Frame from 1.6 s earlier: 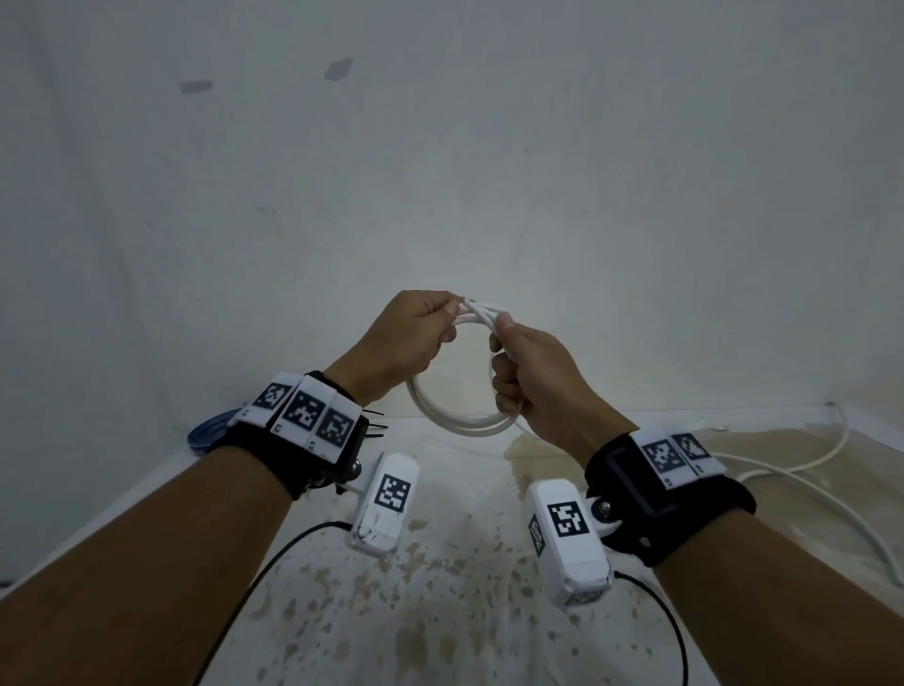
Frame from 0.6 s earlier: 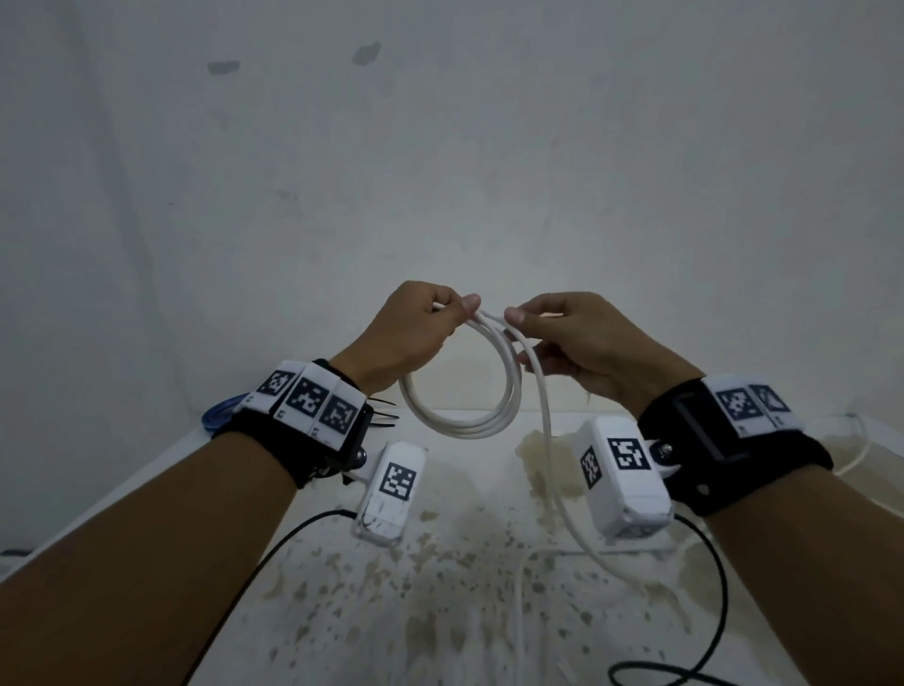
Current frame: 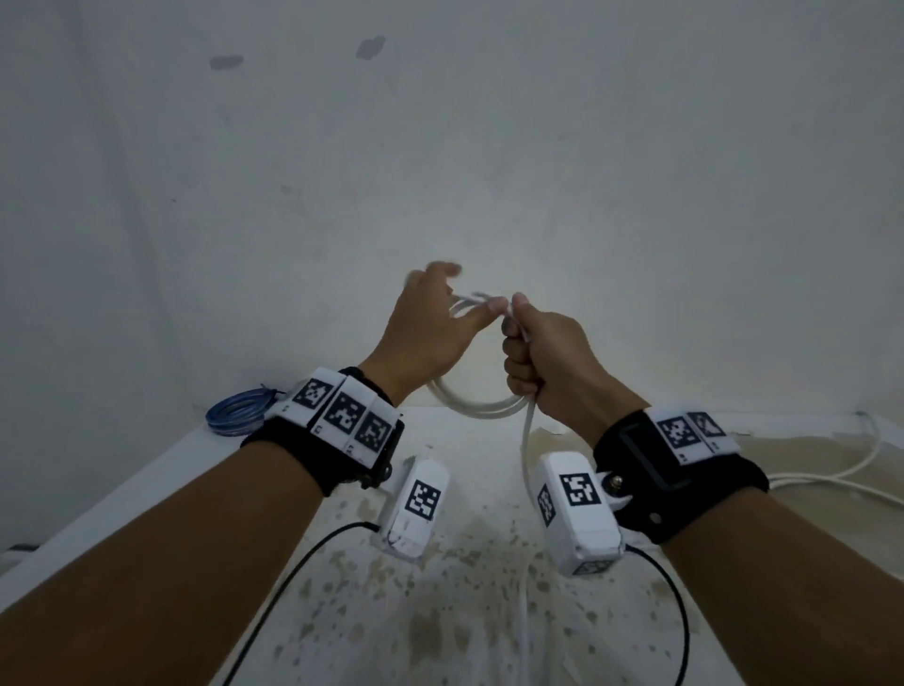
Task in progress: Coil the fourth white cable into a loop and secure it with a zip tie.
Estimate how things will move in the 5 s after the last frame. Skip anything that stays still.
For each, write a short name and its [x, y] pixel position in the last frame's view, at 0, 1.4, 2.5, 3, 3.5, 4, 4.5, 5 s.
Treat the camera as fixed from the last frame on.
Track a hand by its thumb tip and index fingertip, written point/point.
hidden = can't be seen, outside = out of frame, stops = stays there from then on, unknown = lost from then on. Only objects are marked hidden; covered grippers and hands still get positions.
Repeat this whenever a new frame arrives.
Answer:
white cable: [480, 409] [528, 376] [500, 403] [483, 414] [469, 405] [490, 376] [532, 339] [532, 355]
left hand: [503, 296]/[472, 286] [475, 281]/[503, 299] [487, 273]/[497, 293] [495, 280]/[487, 298] [475, 262]/[477, 287] [480, 233]/[485, 258] [520, 286]/[491, 325] [460, 311]/[475, 304]
right hand: [519, 293]/[517, 331] [592, 283]/[574, 315] [540, 299]/[532, 342] [521, 308]/[514, 354] [512, 280]/[508, 306] [520, 269]/[489, 309] [602, 224]/[569, 270] [615, 253]/[581, 289]

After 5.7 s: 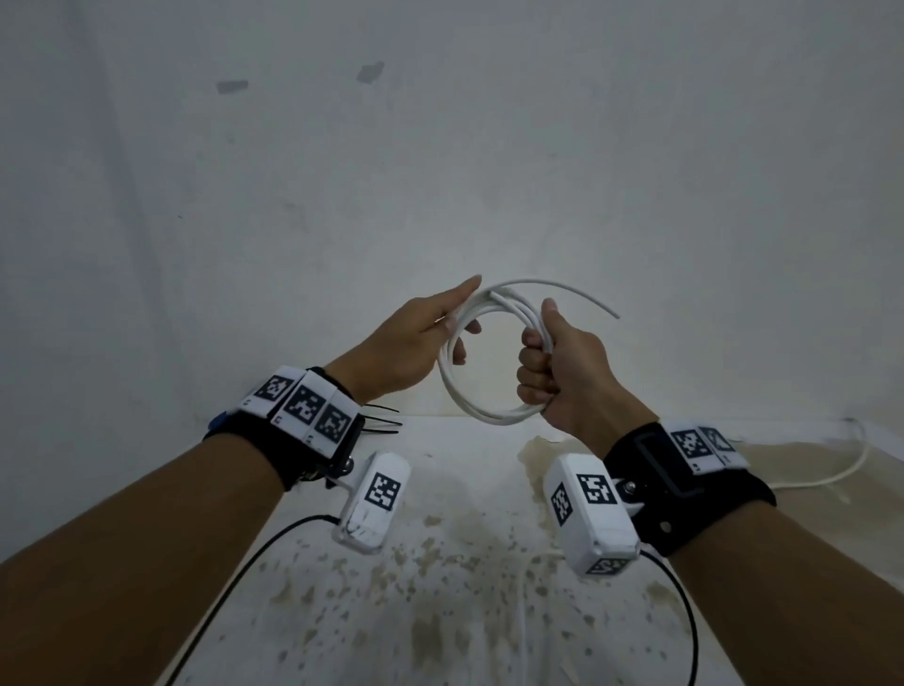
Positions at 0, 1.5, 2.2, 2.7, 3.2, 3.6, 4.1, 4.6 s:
white cable: [496, 416] [468, 429] [489, 461] [541, 517] [661, 616] [712, 627] [722, 633] [710, 617]
black zip tie: hidden hidden hidden hidden hidden hidden outside [775, 601]
left hand: [454, 312]/[480, 276] [429, 309]/[448, 315] [494, 352]/[487, 359] [554, 374]/[540, 397] [685, 451]/[667, 482] [733, 451]/[711, 479] [740, 450]/[723, 481] [725, 437]/[705, 466]
right hand: [547, 301]/[534, 343] [503, 341]/[489, 337] [518, 356]/[505, 384] [581, 394]/[562, 420] [753, 465]/[719, 509] outside outside outside

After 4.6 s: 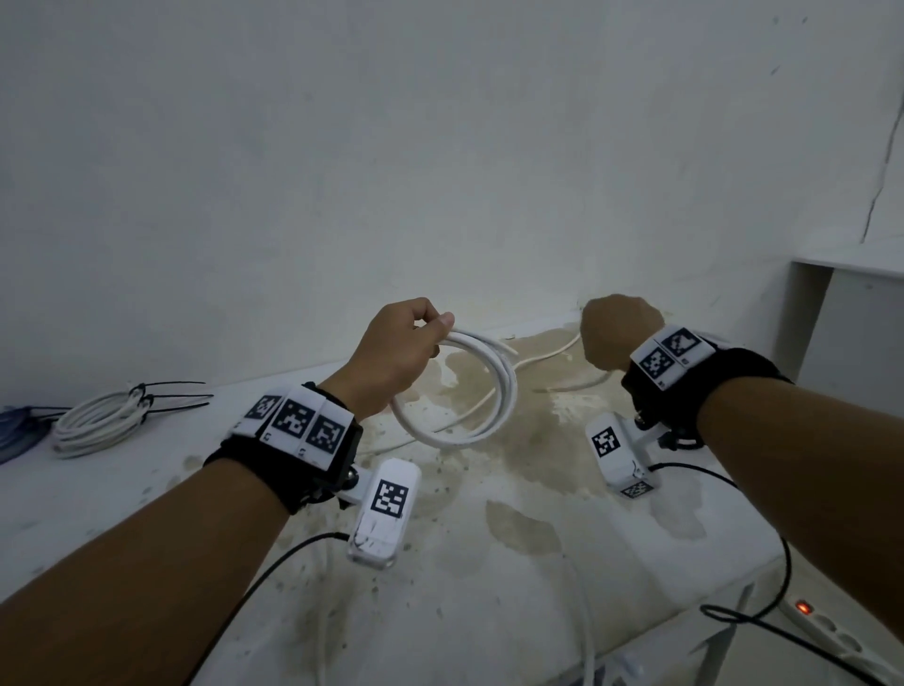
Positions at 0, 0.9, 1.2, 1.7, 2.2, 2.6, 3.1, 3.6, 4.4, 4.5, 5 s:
white cable: [455, 440] [248, 455] [263, 438] [300, 414] [268, 402] [287, 407] [286, 412] [267, 414] [285, 411] [287, 412] [300, 417]
black zip tie: [509, 425] [244, 372] [277, 365] [293, 345] [240, 321] [269, 311] [261, 326] [267, 327] [289, 326] [289, 326] [292, 318]
left hand: [449, 311]/[439, 336] [226, 349]/[223, 367] [242, 339]/[238, 356] [273, 317]/[293, 328] [230, 315]/[248, 336] [250, 305]/[258, 331] [243, 314]/[251, 335] [255, 316]/[264, 338] [277, 311]/[296, 321] [280, 310]/[298, 321] [283, 314]/[298, 331]
right hand: [601, 337]/[603, 348] [237, 341]/[230, 332] [268, 344]/[261, 336] [278, 311]/[279, 313] [246, 340]/[245, 331] [266, 285]/[268, 296] [265, 306]/[257, 301] [275, 312]/[268, 315] [286, 307]/[285, 318] [288, 307]/[287, 314] [286, 292]/[293, 312]

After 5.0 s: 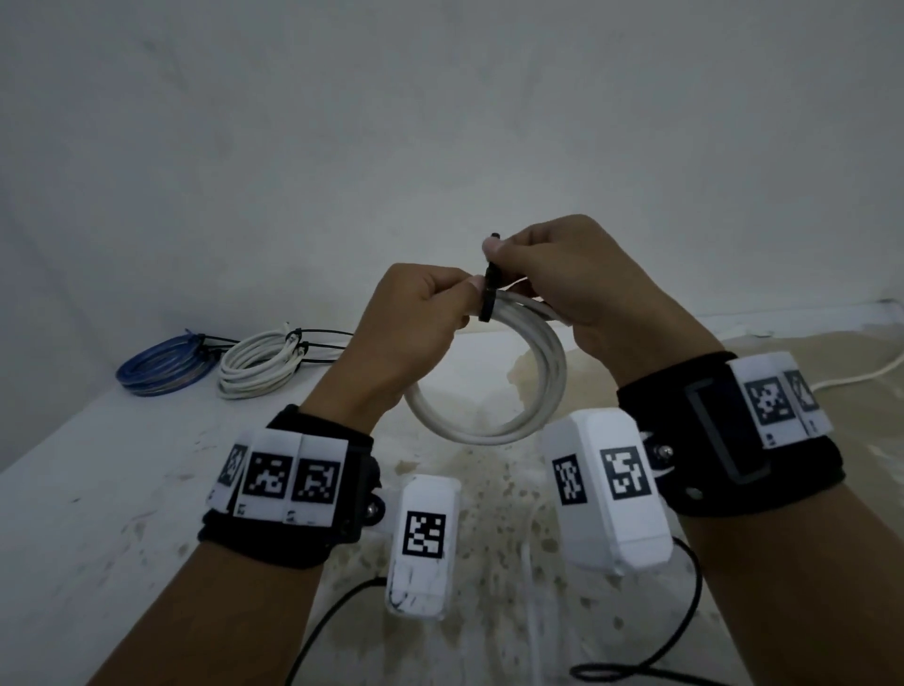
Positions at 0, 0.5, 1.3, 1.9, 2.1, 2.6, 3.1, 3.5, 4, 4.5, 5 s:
white cable: [486, 434] [495, 432] [496, 418] [496, 420] [497, 421] [497, 412] [509, 413] [501, 420] [496, 426] [505, 437] [496, 434]
black zip tie: [490, 281] [513, 259] [506, 254] [510, 245] [511, 245] [508, 226] [511, 225] [498, 229] [497, 235] [504, 242] [497, 239]
left hand: [481, 275]/[497, 303] [475, 269]/[498, 279] [475, 253]/[501, 266] [475, 257]/[497, 273] [473, 257]/[497, 270] [469, 249]/[494, 265] [473, 253]/[497, 270] [470, 269]/[487, 296] [475, 262]/[492, 290] [518, 285]/[509, 302] [501, 278]/[500, 294]
right hand: [488, 240]/[492, 271] [502, 231]/[512, 246] [494, 220]/[501, 248] [491, 239]/[511, 255] [494, 238]/[515, 255] [491, 223]/[504, 237] [498, 219]/[508, 232] [486, 229]/[499, 242] [480, 239]/[493, 253] [486, 254]/[508, 264] [482, 246]/[498, 265]

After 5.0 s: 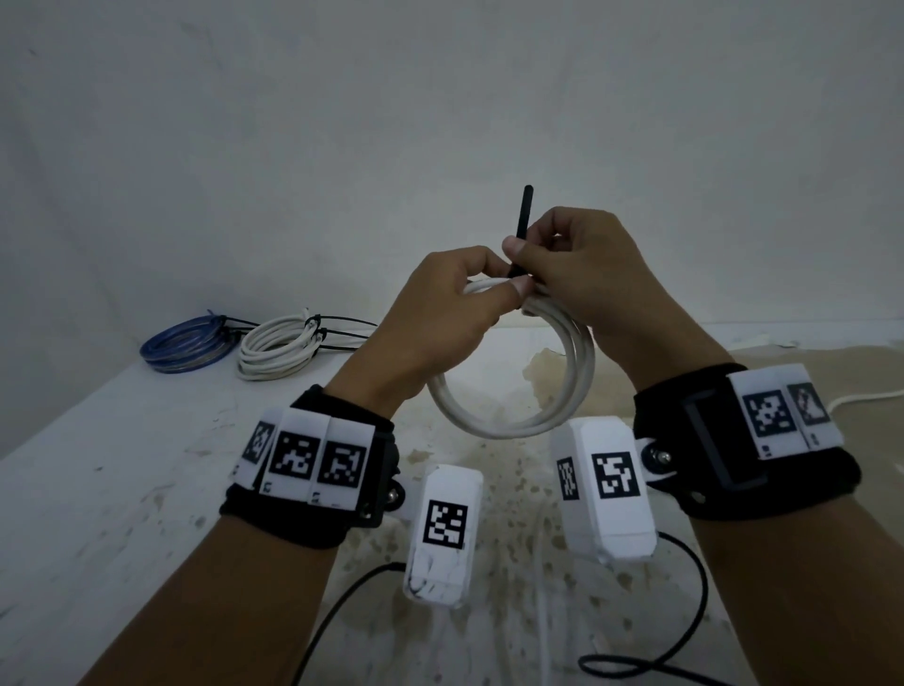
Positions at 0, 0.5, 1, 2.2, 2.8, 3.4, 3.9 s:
white cable: [510, 429] [513, 434] [518, 435] [501, 438] [382, 420] [168, 380] [215, 339]
black zip tie: [521, 233] [519, 225] [526, 232] [520, 243] [402, 162] [193, 230] [304, 289]
left hand: [524, 273]/[522, 289] [517, 272]/[518, 295] [531, 272]/[517, 298] [521, 290]/[507, 309] [416, 240]/[423, 240] [169, 217]/[171, 263] [131, 326]/[132, 340]
right hand: [506, 239]/[521, 259] [503, 245]/[520, 273] [510, 244]/[520, 271] [507, 256]/[512, 280] [416, 224]/[434, 227] [256, 257]/[248, 277] [280, 315]/[289, 317]

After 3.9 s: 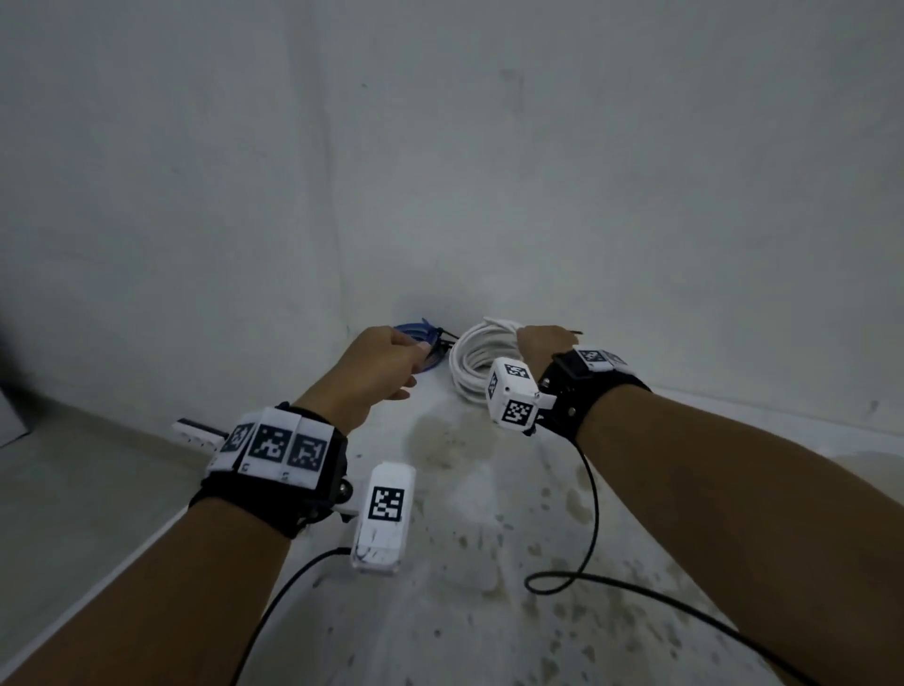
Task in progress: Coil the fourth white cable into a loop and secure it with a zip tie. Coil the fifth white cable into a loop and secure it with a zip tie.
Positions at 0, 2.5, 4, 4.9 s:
white cable: [480, 362] [521, 370] stops
black zip tie: [573, 332] [594, 361] stops
white cable: hidden outside [897, 545] [730, 503]
left hand: [427, 340]/[424, 352] [778, 499]/[729, 472] [781, 448]/[816, 446] [799, 391]/[798, 400]
right hand: [513, 343]/[517, 346] outside outside [851, 376]/[812, 388]

